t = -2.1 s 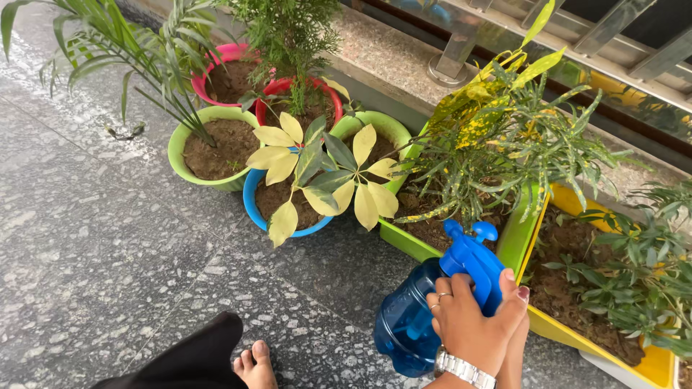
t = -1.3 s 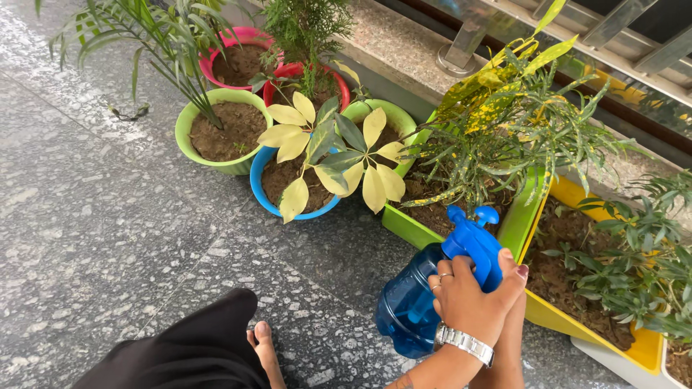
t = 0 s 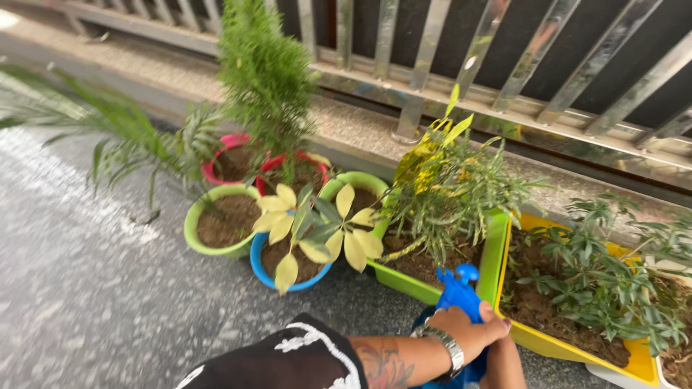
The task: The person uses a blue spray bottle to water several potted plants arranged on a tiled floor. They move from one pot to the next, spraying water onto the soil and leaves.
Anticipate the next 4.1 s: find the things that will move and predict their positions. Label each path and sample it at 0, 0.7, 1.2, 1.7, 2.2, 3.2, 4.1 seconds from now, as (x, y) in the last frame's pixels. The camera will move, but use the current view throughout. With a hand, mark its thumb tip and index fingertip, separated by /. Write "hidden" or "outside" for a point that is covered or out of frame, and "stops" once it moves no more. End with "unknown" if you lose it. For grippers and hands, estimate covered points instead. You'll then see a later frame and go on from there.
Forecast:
blue pump spray bottle: (452, 333) (444, 323) (430, 320) (431, 317) (430, 319) (428, 323) (440, 327)
left hand: (509, 325)/(461, 324) (498, 314)/(449, 306) (485, 315)/(436, 309) (488, 311)/(435, 305) (492, 318)/(438, 308) (504, 326)/(444, 307) (505, 322)/(444, 311)
right hand: (484, 308)/(471, 308) (479, 296)/(464, 294) (466, 296)/(448, 295) (471, 290)/(449, 289) (468, 298)/(455, 295) (457, 301)/(440, 300) (475, 297)/(454, 296)

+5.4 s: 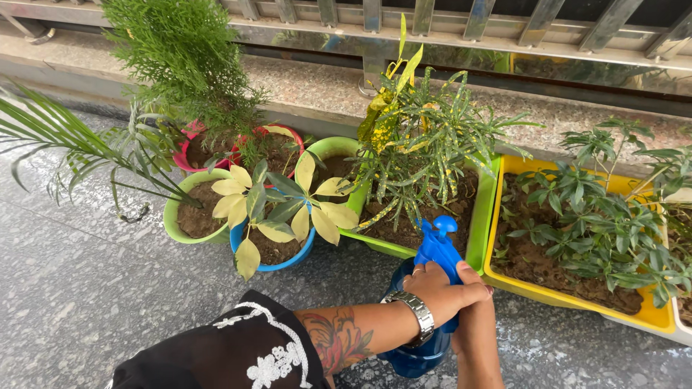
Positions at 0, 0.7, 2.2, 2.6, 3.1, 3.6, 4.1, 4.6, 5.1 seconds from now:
left hand: (489, 292)/(433, 274) (491, 293)/(434, 276) (490, 291)/(431, 271) (489, 291)/(428, 271) (488, 289)/(431, 273) (485, 289)/(434, 276) (487, 289)/(431, 275) (485, 285)/(435, 272) (476, 281)/(431, 276)

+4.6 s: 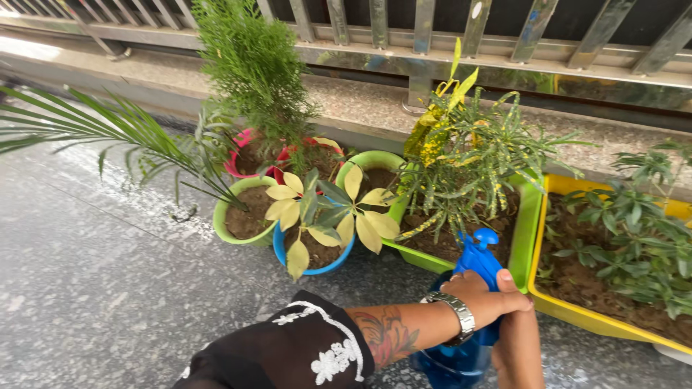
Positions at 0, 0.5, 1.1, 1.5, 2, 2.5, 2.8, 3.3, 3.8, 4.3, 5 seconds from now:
left hand: (534, 302)/(479, 286) (525, 296)/(473, 290) (530, 298)/(476, 291) (534, 299)/(482, 293) (531, 302)/(503, 303) (527, 302)/(488, 300) (528, 304)/(494, 300) (528, 301)/(488, 296) (531, 302)/(493, 302) (530, 303)/(494, 302) (531, 304)/(486, 297)

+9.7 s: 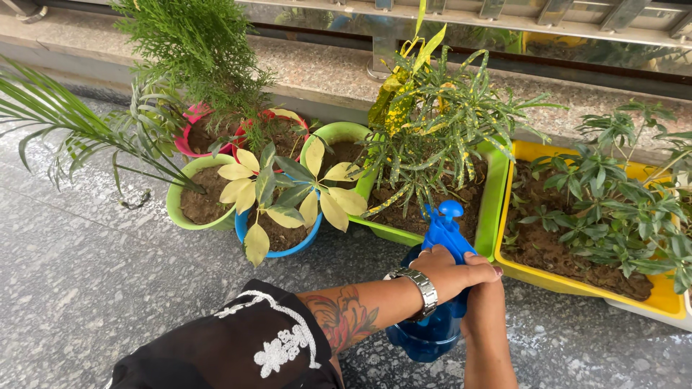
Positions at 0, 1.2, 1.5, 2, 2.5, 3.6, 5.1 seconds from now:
blue pump spray bottle: (431, 282) (435, 283) (434, 282) (443, 286) (526, 339) (649, 386) (612, 352)
left hand: (501, 272)/(448, 262) (502, 272)/(437, 258) (502, 273)/(442, 262) (508, 275)/(462, 278) (602, 320)/(549, 345) outside outside/(655, 335)
right hand: (474, 253)/(465, 253) (477, 250)/(467, 247) (479, 256)/(471, 253) (484, 258)/(469, 256) (562, 291)/(541, 309) outside (686, 330)/(641, 330)

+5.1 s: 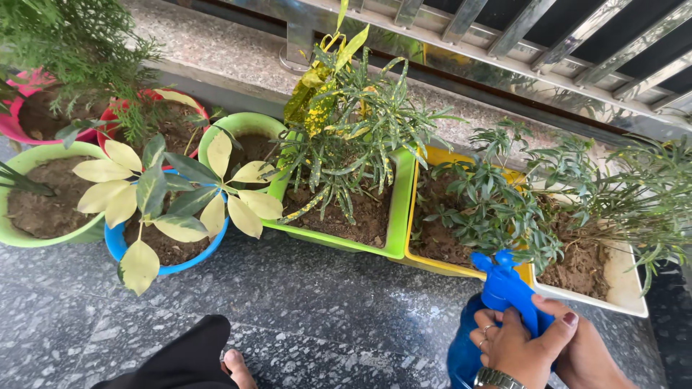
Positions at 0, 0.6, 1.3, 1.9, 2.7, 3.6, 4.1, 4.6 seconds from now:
blue pump spray bottle: (492, 326) (483, 316) (464, 310) (460, 311) (438, 303) (439, 312) (438, 310) (430, 298)
left hand: (576, 326)/(520, 307) (571, 300)/(506, 298) (544, 301)/(496, 295) (524, 286)/(494, 298) (485, 290)/(477, 311) (474, 289)/(470, 308) (472, 284)/(471, 296) (478, 278)/(473, 290)
right hand: (539, 301)/(510, 303) (529, 286)/(501, 294) (508, 285)/(478, 292) (508, 286)/(479, 290) (469, 378)/(476, 356) (477, 380)/(475, 348) (475, 375)/(473, 352) (464, 388)/(457, 378)

